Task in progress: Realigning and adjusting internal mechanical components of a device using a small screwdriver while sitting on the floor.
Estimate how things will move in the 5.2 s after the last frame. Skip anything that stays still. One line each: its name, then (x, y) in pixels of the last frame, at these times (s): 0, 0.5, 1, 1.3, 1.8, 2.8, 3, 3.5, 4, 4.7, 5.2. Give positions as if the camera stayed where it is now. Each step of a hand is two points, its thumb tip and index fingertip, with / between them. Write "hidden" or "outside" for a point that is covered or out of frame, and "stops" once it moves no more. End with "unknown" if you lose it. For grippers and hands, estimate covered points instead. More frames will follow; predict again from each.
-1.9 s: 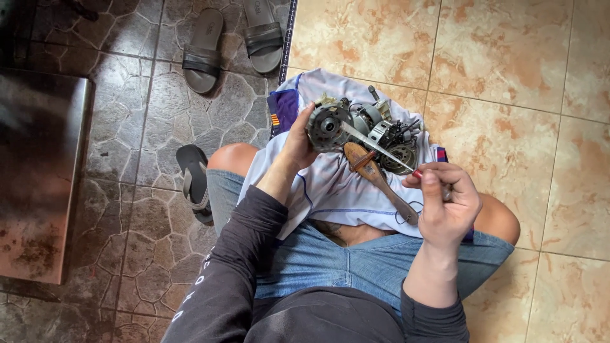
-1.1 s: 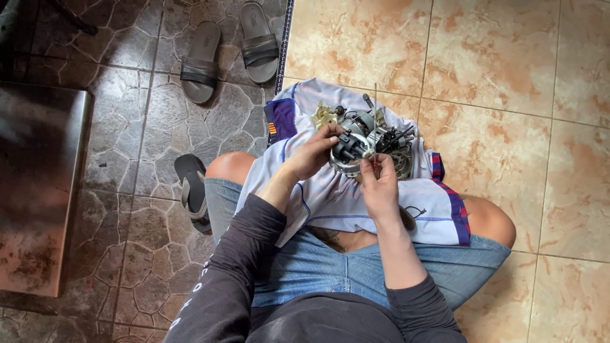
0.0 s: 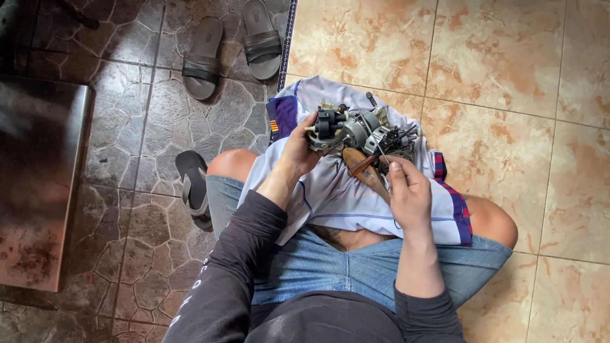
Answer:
round metal motor housing with black gearbox: (328, 130) (324, 128) (321, 118) (326, 121) (333, 132) (326, 127) (328, 121) (333, 121) (331, 121) (340, 135) (345, 145)
red-handled screwdriver: (383, 155) (377, 173) (388, 173) (383, 172) (377, 170) (390, 173) (395, 167) (379, 160) (378, 160) (366, 156) (359, 164)
left hand: (313, 110)/(328, 116) (311, 112)/(324, 114) (309, 111)/(319, 108) (312, 116)/(325, 113) (322, 139)/(328, 110) (314, 124)/(318, 109) (316, 118)/(320, 105) (310, 108)/(336, 108) (308, 108)/(335, 107) (325, 126)/(332, 113) (326, 122)/(346, 129)
right hand: (395, 164)/(382, 160) (394, 187)/(386, 179) (397, 184)/(388, 176) (394, 185)/(383, 172) (387, 187)/(377, 170) (399, 188)/(386, 176) (402, 179)/(391, 175) (381, 180)/(378, 172) (382, 181)/(378, 171) (373, 178)/(368, 163) (361, 176)/(356, 162)

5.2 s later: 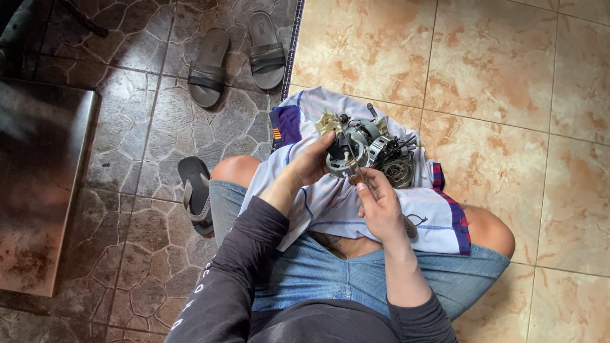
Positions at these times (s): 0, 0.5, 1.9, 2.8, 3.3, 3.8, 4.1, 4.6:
round metal motor housing with black gearbox: (346, 154) (324, 140) (327, 143) (329, 145) (324, 144) (325, 143) (323, 145) (324, 149)
left hand: (329, 131)/(347, 139) (308, 122)/(319, 122) (318, 130)/(322, 120) (318, 130)/(318, 125) (317, 125)/(319, 121) (322, 127)/(320, 122) (324, 128)/(320, 124) (323, 131)/(318, 131)
right hand: (362, 185)/(358, 171) (367, 200)/(358, 182) (360, 198)/(351, 177) (361, 198)/(353, 174) (364, 192)/(350, 176) (357, 194)/(344, 182) (358, 197)/(350, 182) (369, 193)/(360, 172)

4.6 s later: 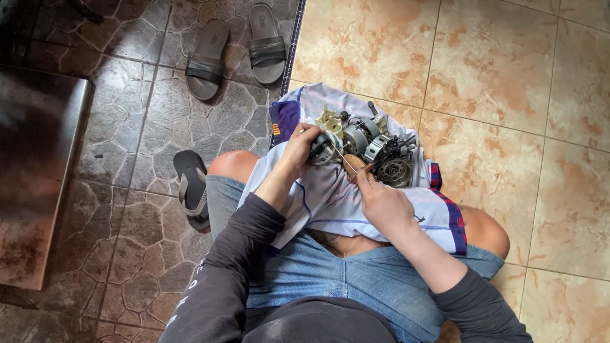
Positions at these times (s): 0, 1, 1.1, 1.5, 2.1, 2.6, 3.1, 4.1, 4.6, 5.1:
round metal motor housing with black gearbox: (324, 147) (326, 132) (325, 133) (326, 134) (326, 146) (327, 148) (326, 151) (330, 165) (343, 166) (338, 180)
red-handled screwdriver: (353, 170) (370, 186) (370, 187) (368, 180) (356, 184) (358, 181) (358, 182) (375, 192) (376, 188) (402, 177)
left hand: (323, 128)/(318, 129) (313, 128)/(317, 113) (314, 131)/(317, 116) (336, 143)/(324, 111) (326, 134)/(329, 124) (329, 133)/(329, 124) (329, 135)/(328, 128) (337, 147)/(337, 147) (352, 168)/(339, 150) (331, 182)/(344, 165)
right hand: (368, 192)/(360, 170) (380, 195)/(369, 176) (381, 195)/(371, 177) (380, 203)/(370, 179) (370, 196)/(357, 194) (370, 194)/(357, 181) (368, 197)/(357, 182) (396, 206)/(375, 181) (387, 207)/(368, 183) (408, 191)/(400, 168)

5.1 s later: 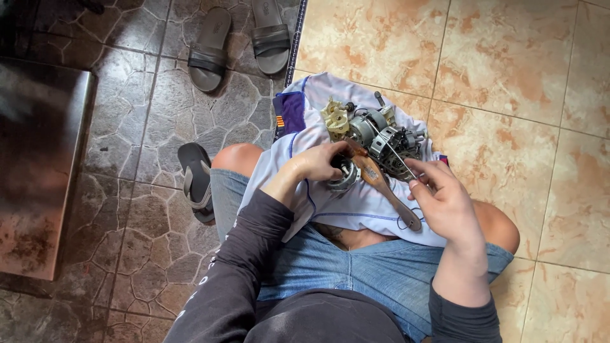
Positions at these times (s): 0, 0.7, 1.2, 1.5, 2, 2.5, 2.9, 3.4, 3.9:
red-handled screwdriver: (408, 170) (412, 157) (389, 171) (378, 167) (378, 166) (379, 164) (379, 165) (379, 166) (369, 167)
left hand: (335, 175)/(348, 157) (336, 171)/(342, 161) (335, 161)/(340, 155) (334, 161)/(338, 155) (334, 161)/(339, 154) (335, 162)/(339, 153) (334, 161)/(339, 153) (339, 169)/(347, 155) (334, 178)/(339, 161)
right hand: (414, 184)/(407, 161) (422, 171)/(438, 168) (403, 166)/(411, 172) (388, 160)/(397, 166) (389, 160)/(397, 167) (390, 158)/(398, 164) (392, 159)/(399, 165) (415, 152)/(391, 156) (361, 183)/(366, 175)

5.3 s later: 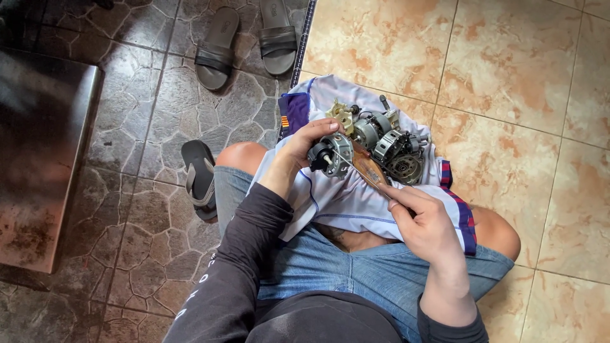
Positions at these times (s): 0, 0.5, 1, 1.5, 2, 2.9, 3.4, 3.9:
round metal motor housing with black gearbox: (332, 154) (333, 154) (334, 155) (334, 158) (334, 159) (332, 159) (334, 128) (337, 128)
red-handled screwdriver: (376, 184) (376, 185) (376, 185) (376, 184) (375, 184) (372, 171) (393, 177) (368, 181)
left hand: (334, 127)/(342, 129) (338, 130)/(343, 130) (343, 138)/(344, 131) (344, 143)/(346, 137) (344, 141)/(344, 139) (340, 139)/(339, 139) (317, 104)/(330, 117) (320, 103)/(332, 114)
right hand: (391, 204)/(377, 188) (393, 203)/(379, 188) (394, 202)/(380, 188) (388, 197)/(373, 182) (386, 198)/(370, 182) (394, 189)/(376, 167) (397, 195)/(389, 167) (381, 197)/(366, 180)

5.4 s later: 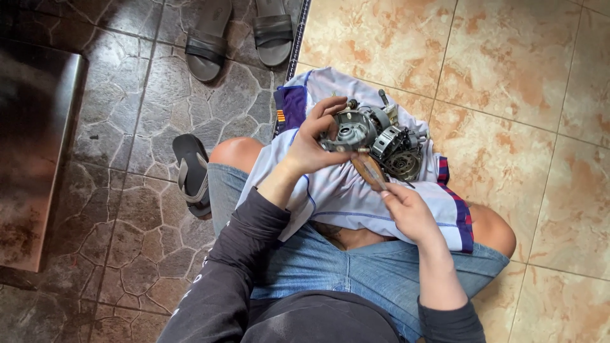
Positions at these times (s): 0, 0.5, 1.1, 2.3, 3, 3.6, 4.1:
round metal motor housing with black gearbox: (347, 132) (370, 169) (367, 168) (329, 126) (327, 127) (328, 130) (332, 129)
red-handled screwdriver: (378, 182) (435, 160) (428, 156) (373, 180) stops
left hand: (357, 156)/(332, 141) (372, 193)/(349, 158) (367, 202)/(337, 136) (311, 108)/(332, 110) (315, 117)/(329, 119) (326, 124)/(328, 122) (338, 126)/(333, 133)
right hand: (385, 194)/(377, 187) (396, 175)/(417, 177) (395, 171)/(412, 172) (387, 201)/(375, 180) (387, 197)/(371, 179) (383, 197)/(370, 178) (375, 192)/(367, 172)

